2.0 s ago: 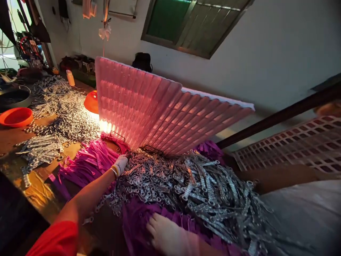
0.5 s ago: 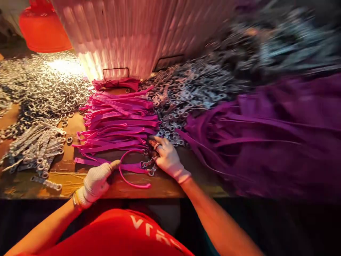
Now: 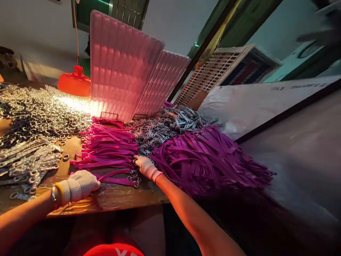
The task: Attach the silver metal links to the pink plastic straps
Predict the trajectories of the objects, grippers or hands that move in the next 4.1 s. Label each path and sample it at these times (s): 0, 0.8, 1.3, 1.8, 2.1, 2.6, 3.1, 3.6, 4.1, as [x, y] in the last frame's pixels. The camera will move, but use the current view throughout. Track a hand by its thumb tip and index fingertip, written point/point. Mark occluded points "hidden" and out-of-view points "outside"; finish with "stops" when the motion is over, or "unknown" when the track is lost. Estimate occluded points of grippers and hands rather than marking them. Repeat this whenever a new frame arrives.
bunch of small silver links: [137, 161] [146, 160] [122, 168] [136, 177] [139, 169] [142, 170] [136, 175] [132, 180] [131, 196]
left hand: [95, 189]/[95, 189] [115, 173]/[118, 173] [124, 172]/[127, 169] unknown
right hand: [137, 163]/[133, 162] [146, 163]/[138, 159] [120, 172]/[113, 164] [134, 176]/[125, 168] [137, 164]/[132, 159] [140, 161]/[136, 155] [134, 164]/[132, 164] [133, 180]/[126, 170] [131, 195]/[130, 196]

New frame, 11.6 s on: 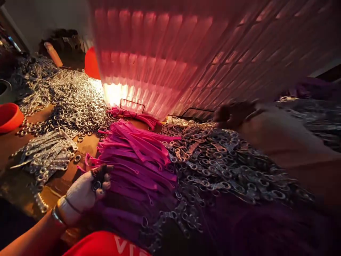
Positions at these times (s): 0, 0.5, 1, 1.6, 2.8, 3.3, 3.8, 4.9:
pink plastic strap: hidden hidden hidden [135, 189] [114, 202] [112, 237] [99, 228] [126, 220]
handful of small silver rings: [97, 186] [79, 229] [100, 211] hidden hidden [78, 244] [74, 221] hidden
long textured silver link: hidden outside [164, 252] hidden hidden hidden hidden hidden
left hand: [106, 171]/[111, 167] [96, 200]/[103, 203] [114, 204]/[119, 209] [144, 190]/[149, 185] [117, 252]/[140, 242] [96, 232]/[108, 229] [90, 204]/[103, 193] [122, 233]/[129, 233]

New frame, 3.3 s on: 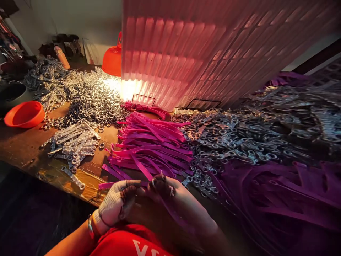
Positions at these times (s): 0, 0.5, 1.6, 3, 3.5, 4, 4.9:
pink plastic strap: [155, 191] [138, 190] [158, 185] [151, 189] hidden hidden hidden
handful of small silver rings: [125, 201] [117, 187] hidden hidden [153, 180] [154, 187] [154, 207]
long textured silver link: hidden hidden hidden hidden hidden [195, 177] [215, 204]
left hand: [140, 190]/[147, 190] [129, 172]/[136, 165] [159, 191]/[164, 193] [129, 182]/[136, 178] [159, 171]/[164, 173] [164, 182]/[163, 178] [171, 191]/[163, 200]
right hand: [152, 181]/[152, 191] [149, 224]/[139, 219] [175, 205]/[164, 198] [176, 204]/[176, 203] [202, 188]/[191, 184] [204, 183]/[195, 175] [172, 207]/[171, 208]

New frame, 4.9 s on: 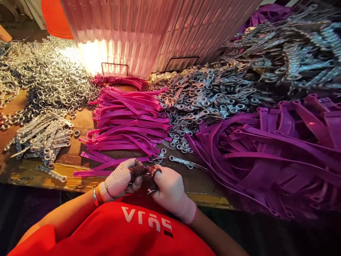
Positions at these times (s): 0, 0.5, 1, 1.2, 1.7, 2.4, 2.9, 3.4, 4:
pink plastic strap: hidden [129, 146] [121, 159] [125, 162] [119, 171] [131, 183] [140, 189] [151, 197] [144, 198]
handful of small silver rings: [132, 183] [124, 188] [115, 193] [111, 195] [97, 178] hidden hidden hidden hidden
left hand: [146, 165]/[140, 175] [147, 153]/[152, 150] [137, 195]/[142, 191] [127, 187]/[134, 184] [104, 155]/[112, 152] [136, 171]/[127, 182] [139, 180]/[142, 186] [142, 179]/[140, 185] [142, 188]/[143, 193]
right hand: [149, 178]/[149, 179] [170, 167]/[161, 156] [133, 172]/[129, 174] [128, 168]/[126, 176] [141, 195]/[132, 197] [146, 178]/[145, 183] [154, 184]/[151, 187] [156, 181]/[152, 181] [154, 191]/[155, 196]

